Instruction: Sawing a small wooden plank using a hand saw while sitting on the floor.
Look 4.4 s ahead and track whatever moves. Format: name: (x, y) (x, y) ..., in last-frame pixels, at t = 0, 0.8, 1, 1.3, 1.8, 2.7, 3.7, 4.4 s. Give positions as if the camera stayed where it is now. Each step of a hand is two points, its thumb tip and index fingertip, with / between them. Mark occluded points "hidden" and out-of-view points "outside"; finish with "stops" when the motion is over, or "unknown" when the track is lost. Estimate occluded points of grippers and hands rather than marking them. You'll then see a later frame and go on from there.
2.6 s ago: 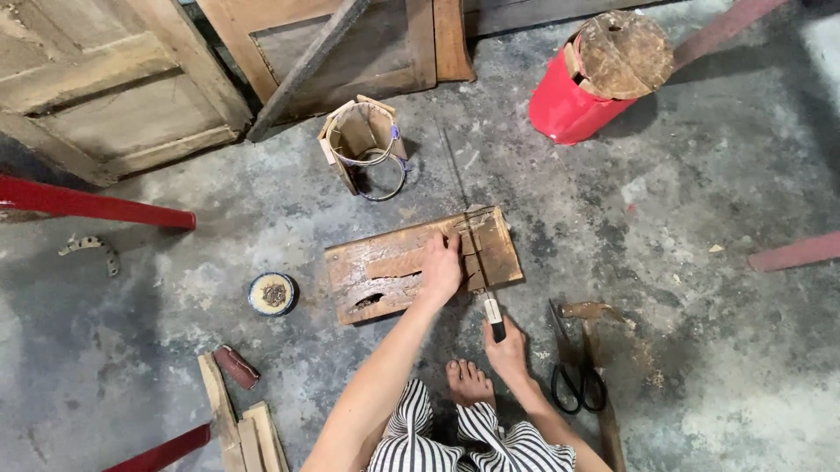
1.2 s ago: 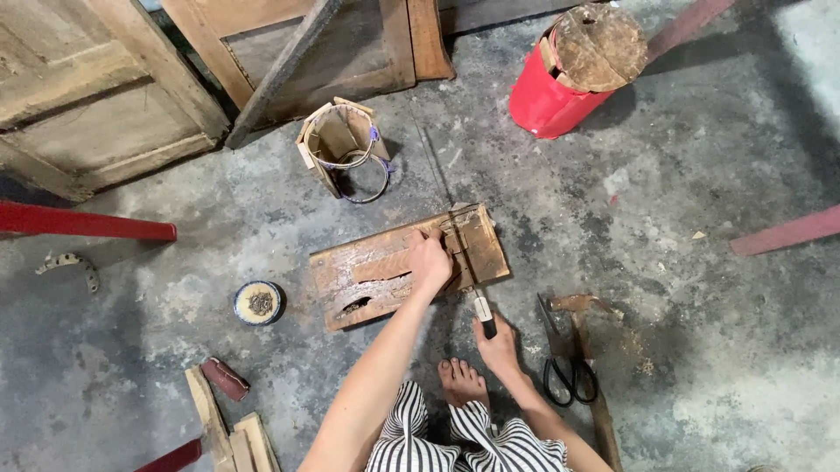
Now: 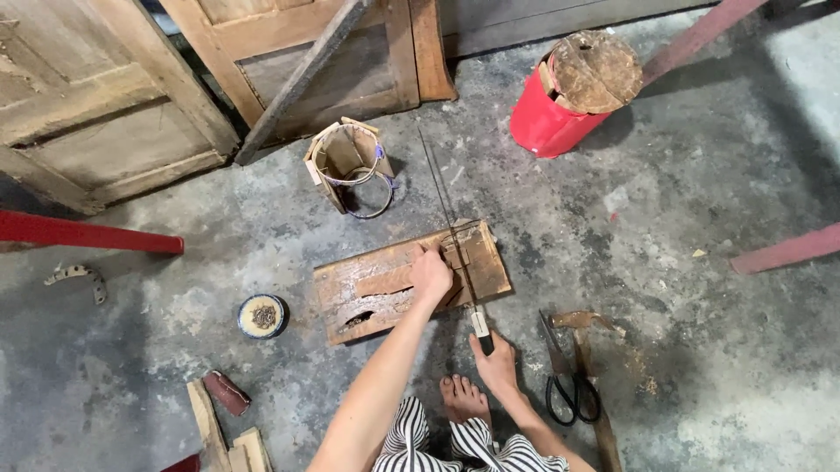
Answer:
hand saw with black and white handle: (462, 262) (464, 263) (468, 258) (467, 267) (463, 267) (483, 314) (461, 261) (464, 271)
right hand: (473, 338)/(478, 348) (474, 336)/(481, 352) (475, 333)/(483, 352) (477, 339)/(484, 357) (475, 349)/(477, 353) (496, 396)/(500, 399) (475, 339)/(480, 352) (478, 354)/(480, 362)

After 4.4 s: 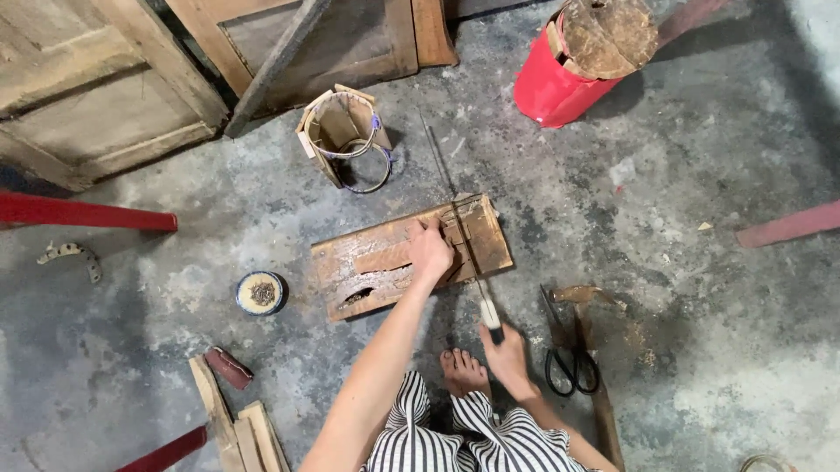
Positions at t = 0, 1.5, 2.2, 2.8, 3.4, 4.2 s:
hand saw with black and white handle: (467, 246) (495, 280) (484, 280) stops
right hand: (481, 330)/(483, 339) (500, 353)/(505, 351) (494, 367)/(498, 368) (492, 367)/(498, 373) (492, 366)/(496, 367) (491, 366)/(495, 363)

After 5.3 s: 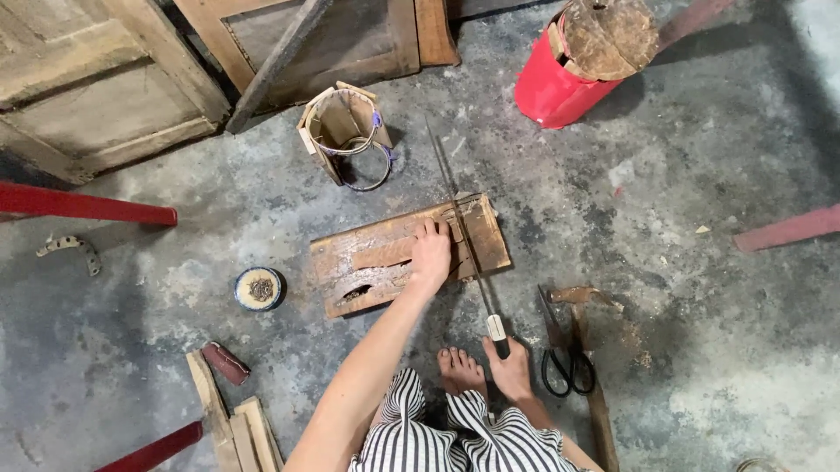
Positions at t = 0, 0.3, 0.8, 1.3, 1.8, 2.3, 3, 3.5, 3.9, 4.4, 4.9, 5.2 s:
right hand: (485, 342)/(489, 354) (479, 340)/(482, 346) (474, 334)/(474, 341) (474, 336)/(480, 348) stops

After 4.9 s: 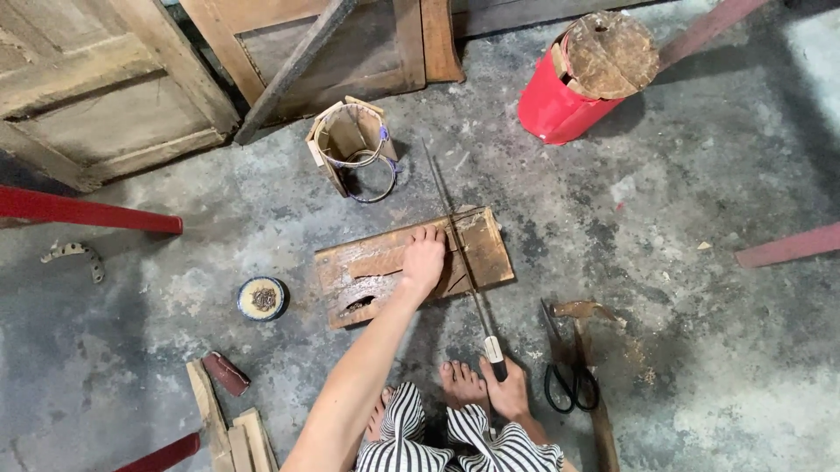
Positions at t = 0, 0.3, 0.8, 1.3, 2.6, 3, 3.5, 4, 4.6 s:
hand saw with black and white handle: (470, 278) (466, 271) (459, 248) (467, 267) (475, 296) (475, 291) (473, 288) (460, 257) (460, 251)
right hand: (482, 363)/(485, 364) (477, 356)/(480, 363) (470, 335)/(477, 347) (481, 348)/(488, 366) (489, 382)/(494, 389) (490, 376)/(492, 378) (489, 371)/(492, 365) (473, 342)/(476, 351) (474, 335)/(481, 353)

